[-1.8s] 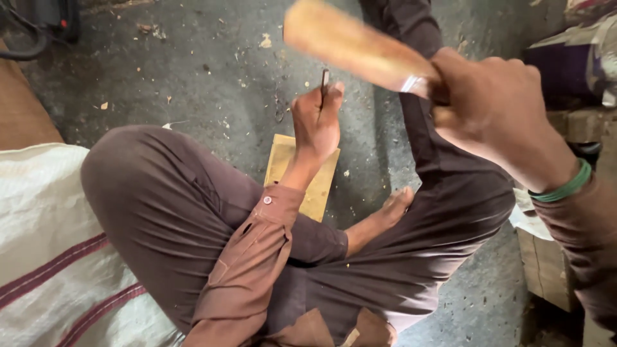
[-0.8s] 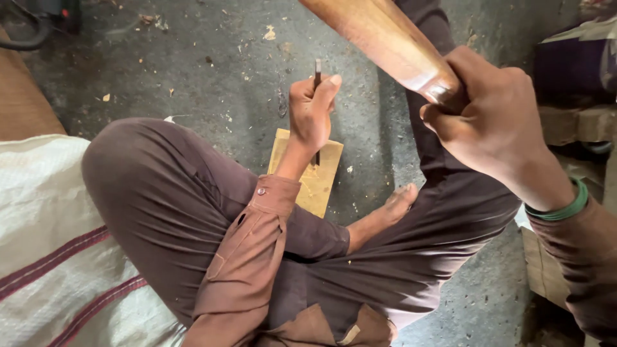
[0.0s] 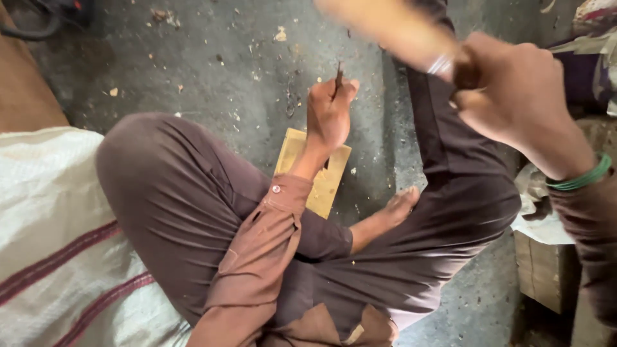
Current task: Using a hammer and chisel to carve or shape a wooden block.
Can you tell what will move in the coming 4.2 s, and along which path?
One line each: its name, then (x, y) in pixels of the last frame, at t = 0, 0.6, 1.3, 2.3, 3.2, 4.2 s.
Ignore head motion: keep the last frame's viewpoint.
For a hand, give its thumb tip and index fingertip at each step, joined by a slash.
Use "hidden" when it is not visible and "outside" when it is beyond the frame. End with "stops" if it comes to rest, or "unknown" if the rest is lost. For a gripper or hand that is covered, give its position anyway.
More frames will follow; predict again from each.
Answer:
flat wooden mallet: (405, 34) (446, 39) (406, 20) (591, 16) (483, 37) (499, 75)
thin metal chisel: (334, 108) (333, 104) (336, 97) (349, 96) (364, 107) (369, 102)
left hand: (354, 81)/(344, 103) (349, 74)/(335, 101) (355, 73)/(348, 98) (368, 77)/(353, 102) (385, 93)/(367, 113) (392, 95)/(367, 115)
right hand: (461, 95)/(468, 77) (473, 105)/(495, 83) (469, 93)/(475, 69) (498, 72)/(506, 92) (478, 107)/(496, 98) (479, 143)/(506, 143)

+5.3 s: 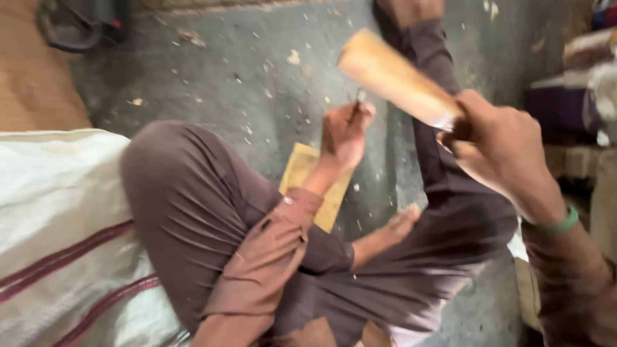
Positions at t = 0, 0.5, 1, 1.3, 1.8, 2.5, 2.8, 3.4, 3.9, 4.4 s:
flat wooden mallet: (405, 85) (439, 52) (475, 59) (463, 60) (415, 72) (445, 56) (479, 21) (471, 83) (590, 161) (574, 177)
thin metal chisel: (349, 121) (351, 119) (352, 121) (358, 116) (356, 117) (353, 113) (352, 113) (346, 123) (346, 115) (323, 140)
left hand: (367, 102)/(363, 117) (372, 102)/(355, 122) (372, 100)/(354, 122) (379, 103)/(361, 122) (377, 100)/(369, 115) (371, 92)/(361, 113) (372, 94)/(359, 113) (367, 94)/(351, 116) (364, 86)/(351, 114) (335, 98)/(317, 129)
right hand: (444, 132)/(461, 115) (448, 123)/(473, 110) (449, 129)/(474, 116) (449, 136)/(468, 119) (453, 132)/(463, 107) (454, 132)/(469, 107) (463, 122)/(473, 108) (458, 149)/(480, 133) (511, 201)/(520, 188) (496, 211)/(504, 200)

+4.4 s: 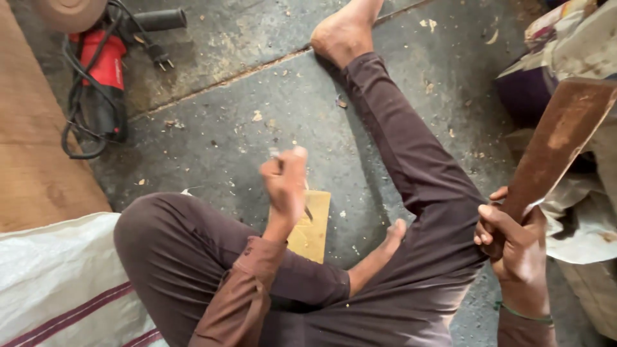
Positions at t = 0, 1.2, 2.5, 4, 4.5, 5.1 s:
flat wooden mallet: (550, 154) (520, 141) stops
thin metal chisel: (293, 186) (298, 184) (289, 179) (276, 180) (286, 181) (274, 187)
left hand: (293, 151)/(286, 179) (290, 148)/(295, 175) (288, 146)/(291, 174) (269, 155)/(277, 181) (289, 156)/(292, 182) (261, 165)/(274, 190)
right hand: (486, 210)/(495, 197) (476, 195)/(481, 185) (475, 192)/(480, 184) (479, 189)/(484, 180) stops

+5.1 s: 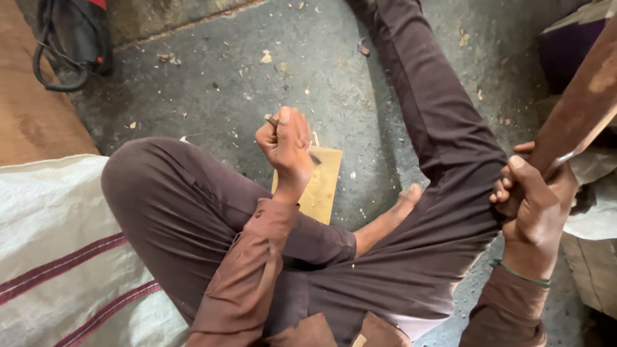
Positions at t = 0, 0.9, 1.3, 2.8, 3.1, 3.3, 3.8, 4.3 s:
flat wooden mallet: (577, 111) (581, 104) (571, 109) (585, 102) (585, 101) (586, 94) (526, 64) (344, 165)
thin metal chisel: (293, 140) (309, 129) (302, 129) (311, 130) (304, 128) (290, 138) (283, 178) (280, 199)
left hand: (281, 112)/(291, 144) (317, 102)/(312, 131) (306, 93)/(307, 126) (317, 87)/(313, 118) (316, 87)/(310, 123) (294, 99)/(293, 134) (272, 160)/(284, 170) (288, 196)/(285, 187)
right hand: (518, 160)/(524, 152) (517, 161)/(523, 151) (518, 158)/(521, 150) (521, 157)/(527, 148) (521, 155)/(527, 143) (517, 152)/(525, 142) (470, 156)/(479, 150) (400, 205)/(395, 160)

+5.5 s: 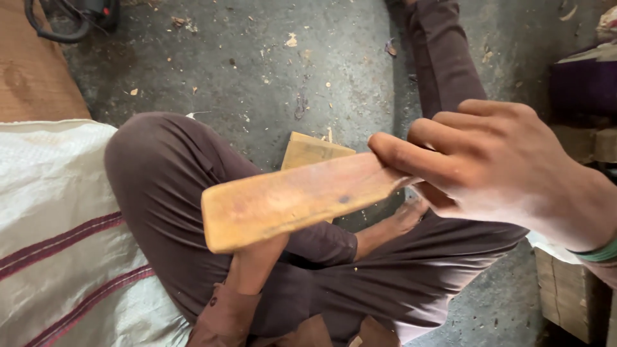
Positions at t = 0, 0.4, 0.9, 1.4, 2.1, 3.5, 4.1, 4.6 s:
flat wooden mallet: (310, 195) (370, 149) (461, 158) (537, 100) (349, 113) (370, 124) (332, 102) (341, 106)
thin metal chisel: hidden hidden (337, 138) (359, 129) (329, 147) (318, 154) (317, 140) (325, 139)
left hand: (293, 199)/(283, 183) (302, 189)/(312, 181) (333, 138)/(338, 133) (354, 121)/(354, 117) (317, 146)/(319, 143) (314, 151)/(316, 147) (314, 135)/(317, 143) (317, 133)/(321, 137)
right hand: (407, 174)/(385, 138) (448, 155)/(432, 117) (501, 193)/(513, 152) (500, 175)/(529, 175) (436, 131)/(425, 85) (453, 132)/(418, 85) (428, 114)/(379, 58) (428, 118)/(399, 70)

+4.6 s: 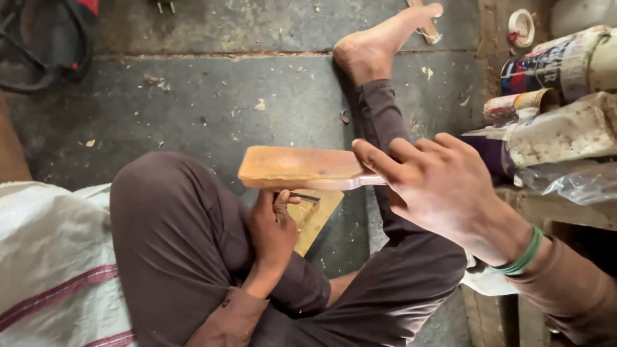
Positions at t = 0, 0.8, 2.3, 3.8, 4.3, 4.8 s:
flat wooden mallet: (310, 169) (315, 141) (380, 139) (462, 92) (452, 105) (380, 122)
thin metal chisel: (291, 195) (338, 187) (309, 160) (321, 162) (325, 165) (327, 167)
left hand: (284, 189)/(287, 192) (335, 183)/(345, 170) (307, 152)/(311, 149) (317, 159)/(322, 154) (322, 163)/(327, 157) (325, 162)/(331, 156)
right hand: (386, 183)/(361, 143) (336, 187)/(343, 174) (372, 188)/(384, 184) (481, 167)/(508, 125) (480, 177)/(503, 133) (431, 166)/(437, 138)

